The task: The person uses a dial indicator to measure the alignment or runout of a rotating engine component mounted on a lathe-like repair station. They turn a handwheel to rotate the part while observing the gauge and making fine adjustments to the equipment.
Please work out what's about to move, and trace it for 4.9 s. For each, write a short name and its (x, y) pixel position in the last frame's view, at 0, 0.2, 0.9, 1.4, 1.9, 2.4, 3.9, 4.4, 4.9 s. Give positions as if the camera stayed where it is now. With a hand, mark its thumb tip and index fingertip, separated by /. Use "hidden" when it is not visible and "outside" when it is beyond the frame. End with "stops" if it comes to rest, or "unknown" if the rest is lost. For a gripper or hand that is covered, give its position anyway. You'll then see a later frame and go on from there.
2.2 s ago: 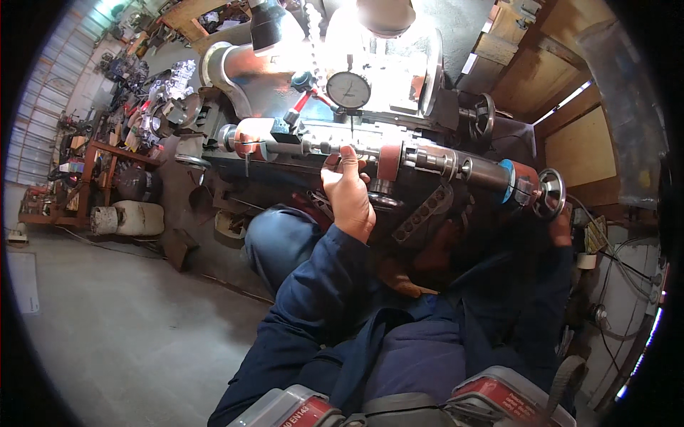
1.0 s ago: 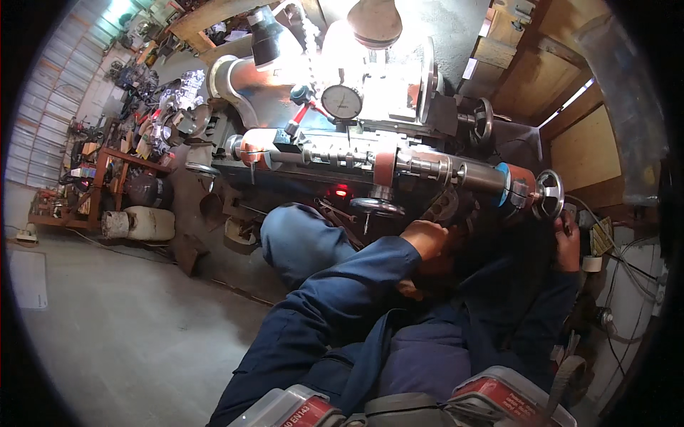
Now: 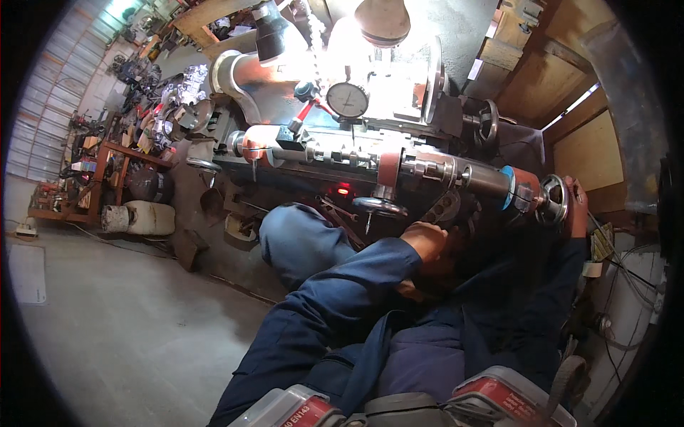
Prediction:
small metal hex key: (577, 199) hidden hidden hidden (433, 143) (418, 142) hidden hidden (485, 134)
right hand: (569, 178)/(561, 181) (564, 177)/(555, 179) (552, 189)/(545, 193) (587, 186)/(590, 183) (434, 132)/(430, 126) (420, 140)/(420, 137) (424, 137)/(420, 137) (419, 138)/(422, 138) (472, 129)/(476, 125)

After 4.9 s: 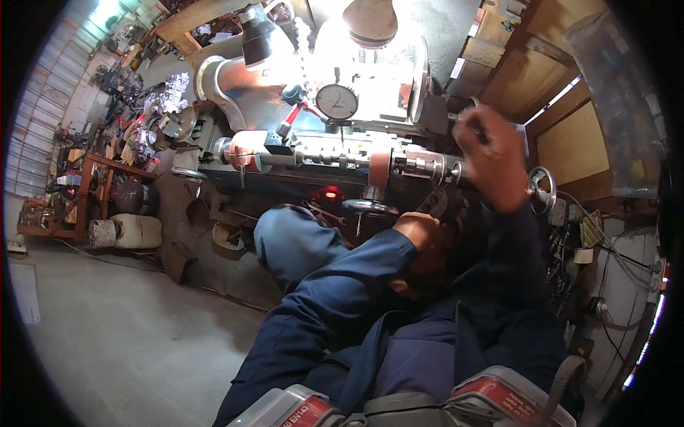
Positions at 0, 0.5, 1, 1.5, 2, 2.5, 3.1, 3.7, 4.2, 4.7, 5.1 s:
small metal hex key: (477, 131) (526, 175) (553, 204) (569, 224) (570, 225) (574, 207) hidden hidden (546, 151) (407, 143) (408, 142)
right hand: (464, 127)/(467, 123) (550, 204)/(552, 191) (543, 214)/(543, 209) (564, 204)/(558, 201) (566, 209)/(561, 202) (570, 186)/(562, 183) (554, 172)/(544, 173) (545, 181)/(536, 184) (550, 153)/(547, 141) (413, 140)/(410, 137) (412, 142)/(410, 139)

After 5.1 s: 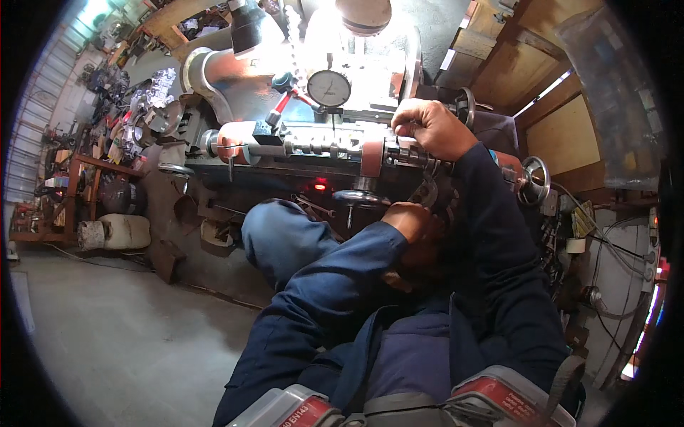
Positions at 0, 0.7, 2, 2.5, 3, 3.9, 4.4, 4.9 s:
small metal hex key: (397, 131) (395, 133) (558, 163) hidden hidden (564, 211) hidden hidden
right hand: (401, 131)/(399, 129) (402, 131)/(400, 127) (540, 151)/(545, 144) (534, 191)/(532, 180) (547, 199)/(543, 197) (558, 190)/(553, 184) (549, 161)/(541, 160) (536, 171)/(531, 171)

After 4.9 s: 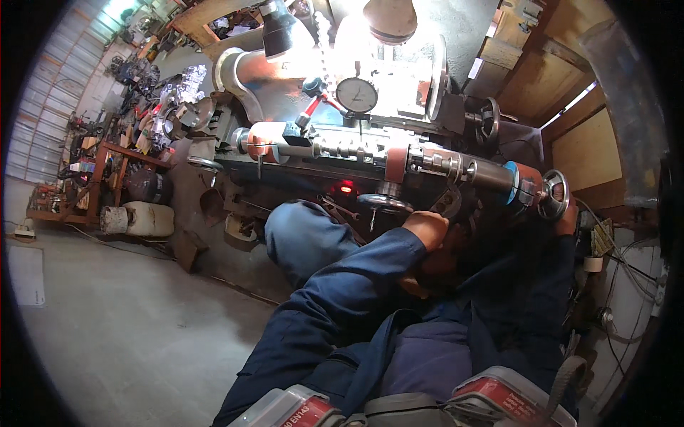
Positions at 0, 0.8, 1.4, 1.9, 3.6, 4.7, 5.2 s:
small metal hex key: hidden hidden (580, 230) (584, 216) hidden hidden hidden
left hand: (438, 245)/(437, 232) (439, 244)/(439, 228) (441, 246)/(440, 228) (439, 246)/(438, 229) (368, 149)/(362, 145) (379, 153)/(373, 159) (375, 153)/(370, 156)
right hand: (558, 185)/(553, 184) (554, 210)/(551, 204) (573, 212)/(567, 208) (580, 196)/(575, 190) (562, 181)/(566, 168) (562, 185)/(567, 170) (567, 189)/(569, 173)

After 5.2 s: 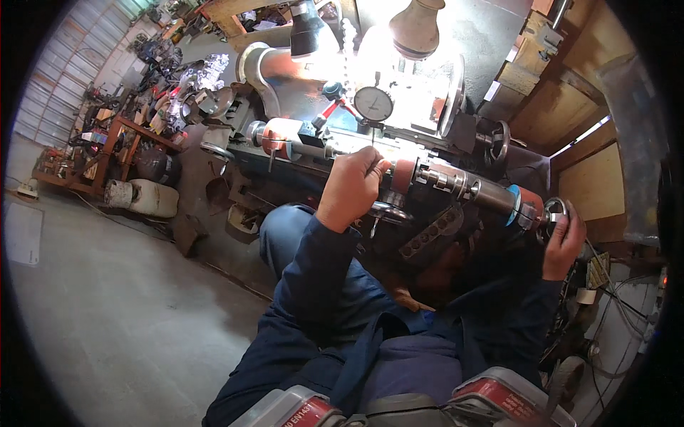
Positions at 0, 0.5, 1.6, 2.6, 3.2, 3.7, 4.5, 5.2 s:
steel camshaft: (389, 168) (383, 163) (380, 160) (379, 161) (378, 162) (382, 162) (354, 151) (354, 151)
small metal hex key: (376, 164) (353, 145) (328, 127) (326, 126) (335, 126) (366, 139) hidden hidden
left hand: (387, 161)/(381, 164) (359, 150)/(356, 151) (329, 133)/(326, 127) (325, 135)/(322, 129) (337, 131)/(335, 134) (368, 143)/(364, 144) (389, 166)/(381, 170) (388, 162)/(382, 170)
right hand: (568, 219)/(572, 204) (578, 219)/(577, 214) (563, 247)/(561, 241) (559, 209)/(558, 204) (551, 228)/(546, 227) (554, 241)/(550, 240) (552, 229)/(546, 230) (552, 227)/(547, 228)

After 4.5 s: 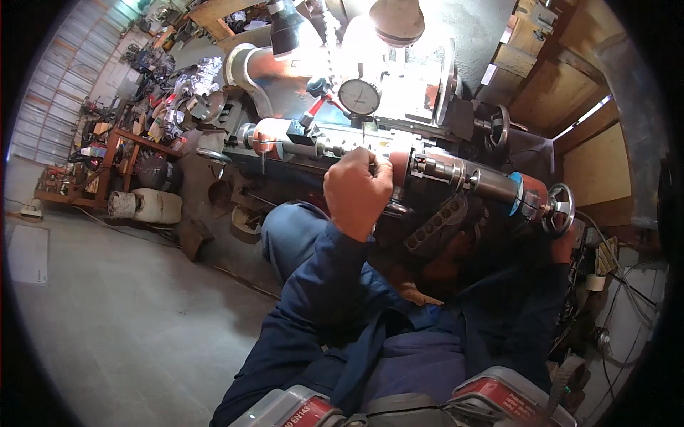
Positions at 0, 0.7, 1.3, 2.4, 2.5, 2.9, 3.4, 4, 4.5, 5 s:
steel camshaft: (347, 147) (347, 147) (347, 147) (370, 156) stops
small metal hex key: hidden hidden hidden (275, 143) (275, 143) (271, 142) (335, 136) (311, 139) (304, 142) (306, 141)
left hand: (381, 160)/(373, 165) (380, 157)/(375, 165) (383, 161)/(376, 161) (305, 134)/(312, 144) (298, 137)/(310, 148) (297, 136)/(305, 143) (346, 130)/(338, 124) (322, 125)/(315, 125) (319, 125)/(315, 134) (315, 125)/(313, 130)
right hand: (557, 214)/(552, 215) (557, 212)/(553, 213) (558, 211)/(552, 214) (580, 192)/(572, 189) (582, 192)/(575, 187) (579, 197)/(577, 191) (569, 196)/(569, 189) (560, 225)/(556, 219) (565, 230)/(563, 222) (571, 232)/(568, 227)

